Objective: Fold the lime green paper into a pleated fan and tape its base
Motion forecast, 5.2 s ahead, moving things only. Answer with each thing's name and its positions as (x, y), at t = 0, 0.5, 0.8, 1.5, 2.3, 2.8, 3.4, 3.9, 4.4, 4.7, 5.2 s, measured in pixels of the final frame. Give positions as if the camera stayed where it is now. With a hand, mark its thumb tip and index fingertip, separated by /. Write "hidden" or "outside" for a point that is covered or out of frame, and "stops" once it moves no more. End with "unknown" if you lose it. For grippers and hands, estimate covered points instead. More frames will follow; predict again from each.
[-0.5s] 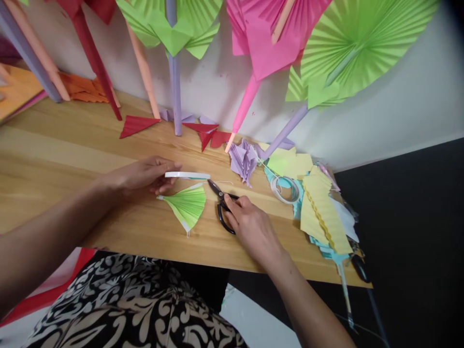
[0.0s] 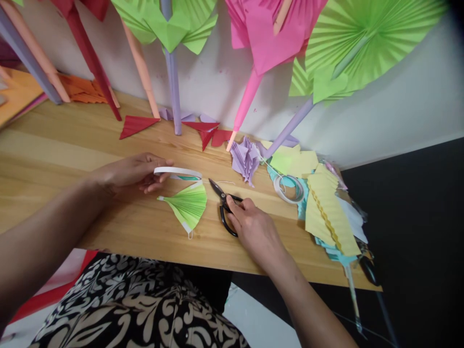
white tape roll: (178, 173) (180, 173) (179, 171) (177, 179) (174, 180) (172, 183) (172, 178) (169, 182) (167, 184) (166, 187) (170, 182)
black scissors: (225, 203) (245, 207) (233, 213) (230, 177) (232, 177) (231, 177) (232, 175) (210, 177) (221, 176) stops
left hand: (178, 165)/(160, 183) (180, 168)/(163, 184) (178, 168)/(163, 183) (178, 170)/(159, 191) (174, 171)/(153, 192) stops
right hand: (230, 214)/(227, 197) (246, 217)/(242, 196) (230, 224)/(231, 201) (227, 181)/(227, 168) (229, 180)/(229, 167) (230, 180)/(229, 168) (229, 185)/(225, 166) (207, 185)/(200, 169) (212, 186)/(205, 168) (212, 188)/(205, 168) (210, 180)/(206, 163)

